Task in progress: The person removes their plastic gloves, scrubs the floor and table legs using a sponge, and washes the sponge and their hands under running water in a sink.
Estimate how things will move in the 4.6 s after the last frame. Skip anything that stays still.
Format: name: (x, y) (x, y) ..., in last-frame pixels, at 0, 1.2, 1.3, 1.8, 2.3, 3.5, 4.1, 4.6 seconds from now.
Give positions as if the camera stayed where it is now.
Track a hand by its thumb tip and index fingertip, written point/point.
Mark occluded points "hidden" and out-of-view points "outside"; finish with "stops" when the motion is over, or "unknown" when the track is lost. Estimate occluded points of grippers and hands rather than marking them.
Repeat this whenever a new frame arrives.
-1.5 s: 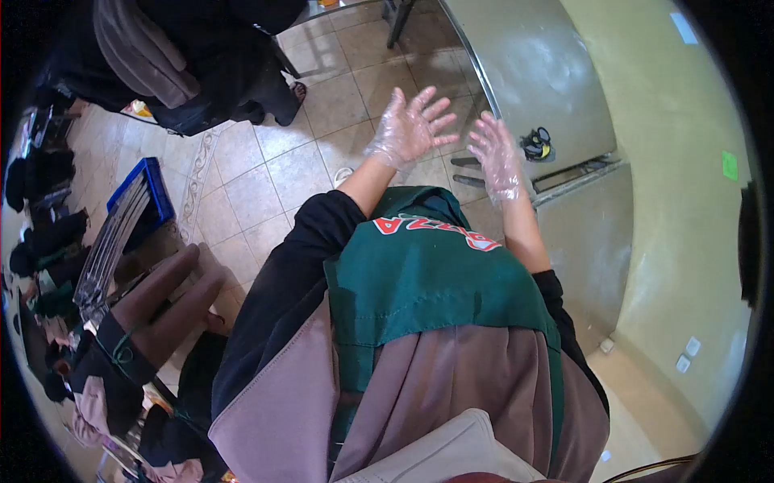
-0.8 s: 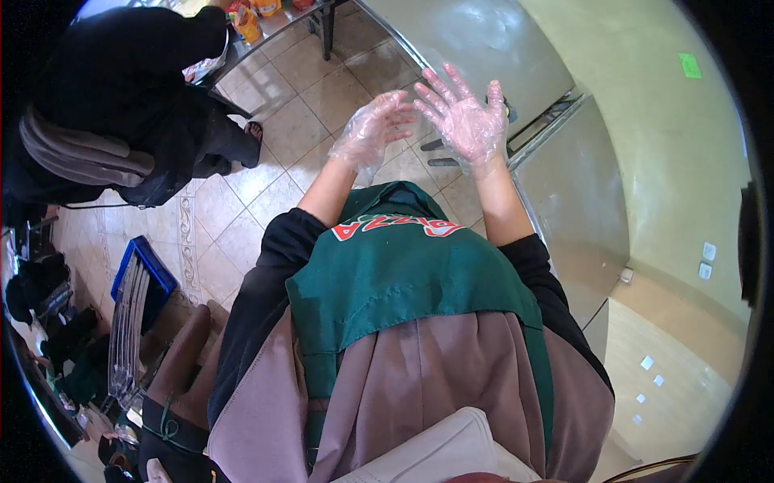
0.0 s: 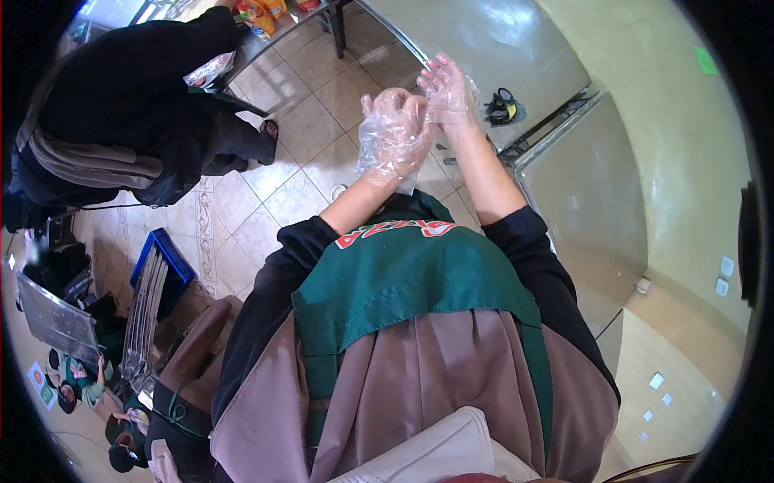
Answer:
yellow sponge with dark cloth: (502, 109) (502, 109) (502, 109) (502, 109) (502, 109) (502, 109) (475, 90) (348, 46)
clear plastic gloves: hidden (345, 114) (371, 130) (409, 98) (382, 121) (430, 114) (310, 71) (288, 66)
left hand: (429, 119)/(421, 104) (304, 129)/(297, 134) (338, 127)/(329, 130) (299, 90)/(305, 95) (376, 110)/(375, 114) (441, 132)/(436, 106) (310, 76)/(303, 67) (287, 70)/(285, 65)
right hand: (451, 62)/(438, 59) (465, 90)/(459, 63) (421, 122)/(405, 84) (407, 115)/(403, 88) (391, 115)/(396, 113) (491, 110)/(497, 88) (480, 76)/(490, 72) (337, 34)/(337, 27)

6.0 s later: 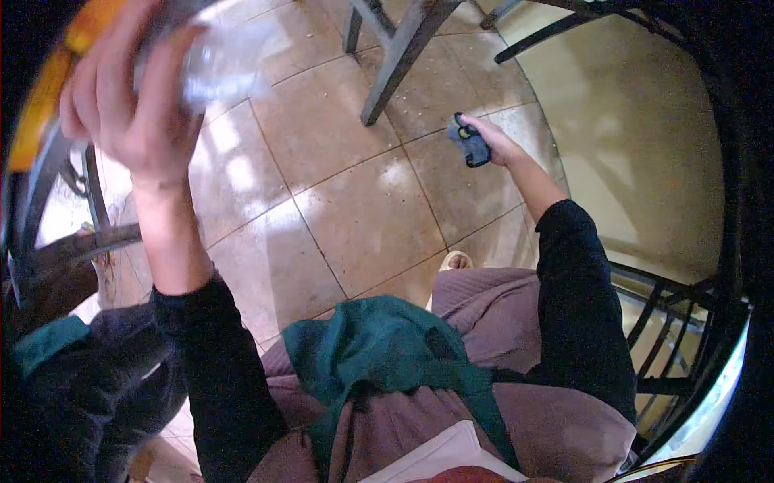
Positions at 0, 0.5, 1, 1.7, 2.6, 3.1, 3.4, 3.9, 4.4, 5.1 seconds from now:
yellow sponge with dark cloth: (469, 140) hidden hidden (352, 144) (294, 184) (275, 161) (361, 143) (384, 144) (387, 186) (517, 79)
clear plastic gloves: (227, 66) hidden hidden (97, 262) (101, 263) (103, 264) (119, 245) (171, 195) (238, 185) (269, 199)

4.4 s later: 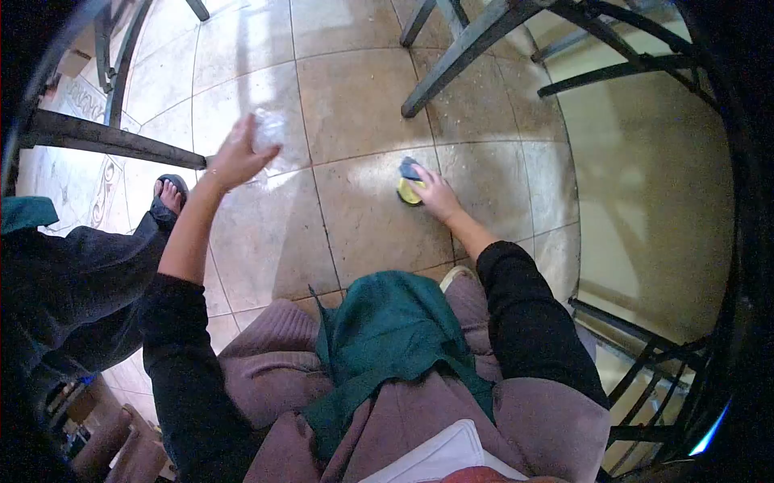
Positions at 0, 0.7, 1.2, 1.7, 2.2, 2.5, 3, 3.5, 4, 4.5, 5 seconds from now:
yellow sponge with dark cloth: (411, 182) (567, 108) (597, 35) (635, 51) (623, 84) (579, 90) (503, 100) (469, 83) (455, 83) (455, 84) (468, 87)
clear plastic gloves: (267, 130) (291, 160) (301, 149) (350, 135) (343, 149) (344, 143) (265, 122) (77, 156) (82, 156) (88, 145) (97, 143)
left hand: (275, 143)/(248, 114) (303, 172)/(279, 146) (285, 157)/(267, 147) (331, 147)/(331, 116) (339, 159)/(341, 147) (340, 143)/(339, 117) (291, 115)/(262, 108) (65, 133)/(36, 147) (60, 128)/(37, 144) (67, 122)/(30, 153) (64, 124)/(37, 144)
right hand: (419, 191)/(408, 181) (570, 117)/(570, 90) (606, 43)/(605, 14) (635, 61)/(631, 40) (627, 82)/(627, 67) (585, 88)/(583, 78) (501, 99)/(506, 81) (462, 86)/(472, 62) (456, 88)/(466, 64) (455, 86)/(465, 67) (461, 86)/(467, 68)

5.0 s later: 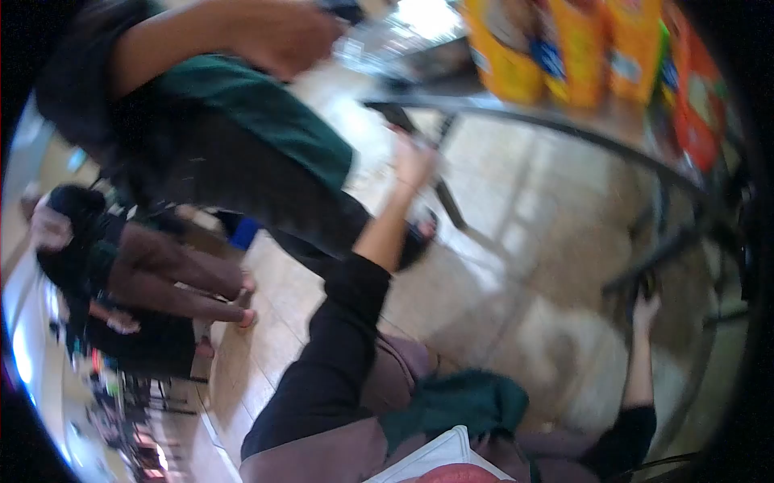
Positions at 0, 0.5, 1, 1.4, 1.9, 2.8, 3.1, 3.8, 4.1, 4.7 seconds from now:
yellow sponge with dark cloth: (647, 287) (645, 288) (648, 284) (644, 282) (642, 282) (645, 285) (638, 284) (616, 272) (596, 258) (617, 331)
clear plastic gloves: (429, 163) (429, 173) (429, 175) (423, 171) (422, 173) (416, 185) (424, 173) (407, 165) (393, 146) (544, 321)
steel table with sauce pouches: (562, 118) (562, 118) (562, 118) (562, 118) (562, 118) (591, 119) (527, 120) (480, 113) (504, 101) (601, 199)
left hand: (414, 131)/(390, 121) (432, 134)/(398, 130) (432, 136)/(414, 141) (429, 135)/(393, 128) (429, 136)/(394, 132) (420, 147)/(396, 137) (418, 146)/(399, 141) (403, 131)/(387, 125) (394, 113)/(372, 114) (543, 323)/(548, 310)
right hand: (643, 284)/(653, 272) (645, 281)/(655, 266) (646, 277)/(657, 261) (645, 274)/(657, 257) (643, 270)/(659, 254) (636, 269)/(653, 256) (631, 260)/(651, 251) (605, 254)/(624, 252) (584, 252)/(599, 255) (613, 339)/(621, 317)

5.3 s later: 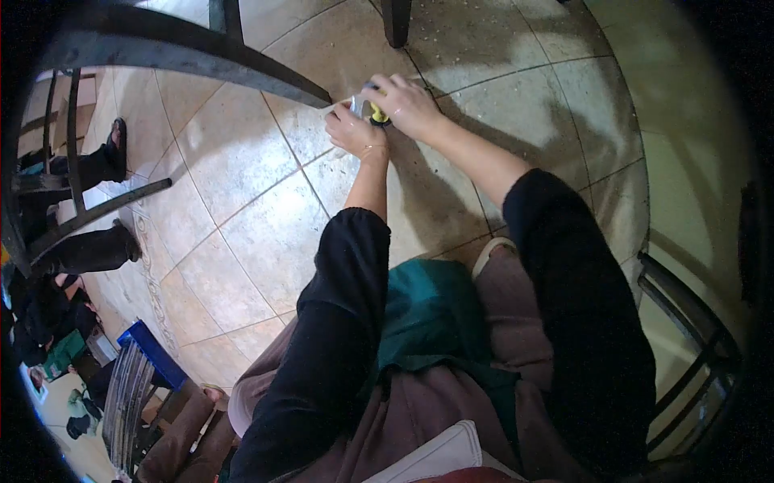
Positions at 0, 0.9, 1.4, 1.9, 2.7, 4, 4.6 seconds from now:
yellow sponge with dark cloth: (379, 109) (343, 49) (412, 68) (426, 60) (647, 131) (599, 109) (595, 53)
clear plastic gloves: (358, 107) (366, 106) (368, 105) (371, 104) (392, 69) (382, 71) (381, 71)
left hand: (361, 115)/(348, 105) (370, 106)/(358, 102) (371, 109)/(359, 102) (373, 109)/(361, 99) (399, 67)/(380, 57) (390, 74)/(375, 60) (383, 76)/(372, 59)
right hand: (388, 101)/(376, 90) (340, 55)/(337, 45) (428, 74)/(415, 56) (437, 67)/(427, 53) (643, 127)/(651, 139) (600, 123)/(618, 118) (594, 57)/(600, 48)

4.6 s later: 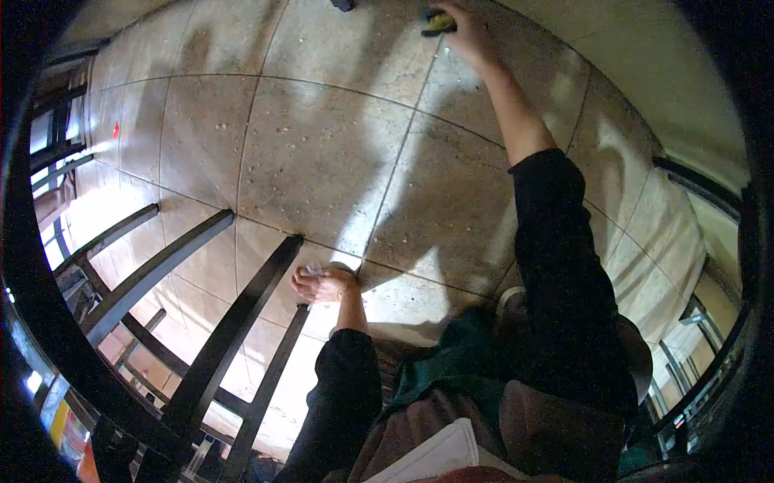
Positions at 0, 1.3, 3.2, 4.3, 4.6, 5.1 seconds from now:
yellow sponge with dark cloth: (439, 22) (387, 100) hidden (259, 197) (239, 204) (230, 140)
right hand: (443, 27)/(437, 7) (410, 102)/(395, 76) (229, 66)/(229, 56) (250, 198)/(246, 206) (238, 217)/(237, 220) (229, 135)/(222, 135)

